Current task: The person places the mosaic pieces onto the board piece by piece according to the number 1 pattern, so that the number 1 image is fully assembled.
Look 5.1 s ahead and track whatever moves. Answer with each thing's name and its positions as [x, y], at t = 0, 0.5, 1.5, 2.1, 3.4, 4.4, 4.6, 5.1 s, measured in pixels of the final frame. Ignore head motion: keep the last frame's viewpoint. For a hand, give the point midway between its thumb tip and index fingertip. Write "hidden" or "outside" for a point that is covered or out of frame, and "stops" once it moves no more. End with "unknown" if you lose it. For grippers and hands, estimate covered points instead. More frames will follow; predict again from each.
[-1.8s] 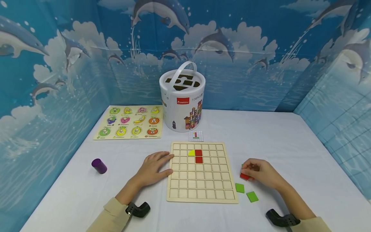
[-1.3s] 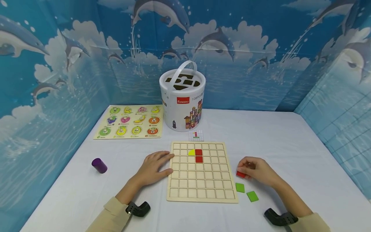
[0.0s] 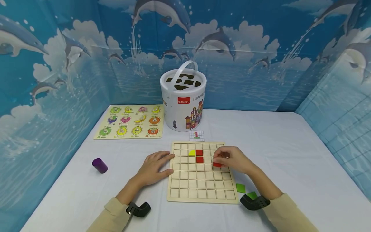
red square tile: [217, 164] [209, 166] [201, 168] stops
right hand: [219, 160] [211, 161] [202, 165] [203, 165] [208, 165] [232, 164] [237, 163] [248, 163]

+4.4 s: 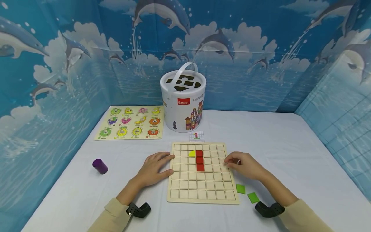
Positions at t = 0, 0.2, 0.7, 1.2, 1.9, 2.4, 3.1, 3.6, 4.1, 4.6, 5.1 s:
green square tile: [247, 169] [247, 169] [247, 169] [247, 169] [248, 169] [247, 171] [246, 171] [239, 172] [231, 172] [219, 173] [209, 173]
right hand: [232, 164] [237, 163] [248, 164] [252, 167] [253, 168] [252, 169] [252, 169] [245, 168] [236, 168] [224, 170] [214, 170]

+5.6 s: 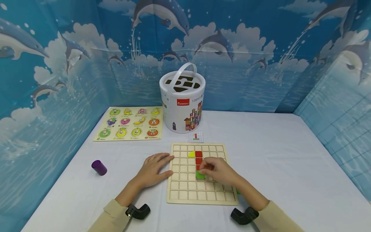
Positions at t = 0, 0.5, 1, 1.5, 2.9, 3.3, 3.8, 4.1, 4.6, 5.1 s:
green square tile: [201, 175] [193, 176] stops
right hand: [205, 172] [197, 174] [196, 175] [196, 176] [205, 174] [215, 172] [225, 171] [231, 171] [237, 174] [241, 185]

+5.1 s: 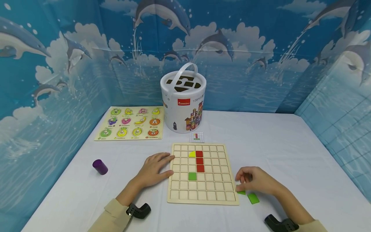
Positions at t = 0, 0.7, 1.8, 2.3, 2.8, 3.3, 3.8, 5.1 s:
green square tile: [241, 191] [241, 189] [233, 180] [225, 179] [215, 177] [208, 177] [202, 176] [201, 175]
right hand: [242, 185] [244, 190] [235, 182] [227, 181] [217, 179] [211, 178] [204, 178] [204, 177]

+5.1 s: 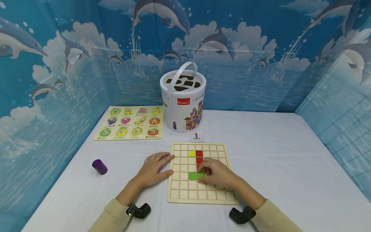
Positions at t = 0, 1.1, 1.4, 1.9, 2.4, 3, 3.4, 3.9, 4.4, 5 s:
green square tile: [253, 198] [253, 198] [253, 198] [253, 198] [253, 198] [253, 198] [253, 198] [252, 197] [251, 193] [244, 187]
right hand: [204, 177] [219, 179] [225, 179] [235, 179] [244, 183] [251, 192] [257, 196] [257, 197] [256, 195] [248, 188]

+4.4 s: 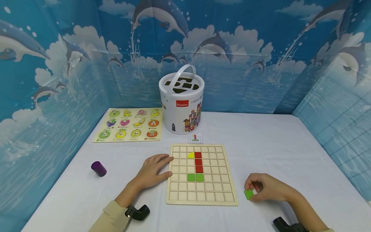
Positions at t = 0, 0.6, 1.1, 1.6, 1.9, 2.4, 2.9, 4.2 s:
green square tile: [249, 194] [242, 188] [235, 183] [227, 177] [222, 176] [216, 175] [211, 176] [208, 178]
right hand: [254, 195] [246, 189] [239, 184] [231, 179] [227, 177] [220, 176] [215, 178] [213, 179]

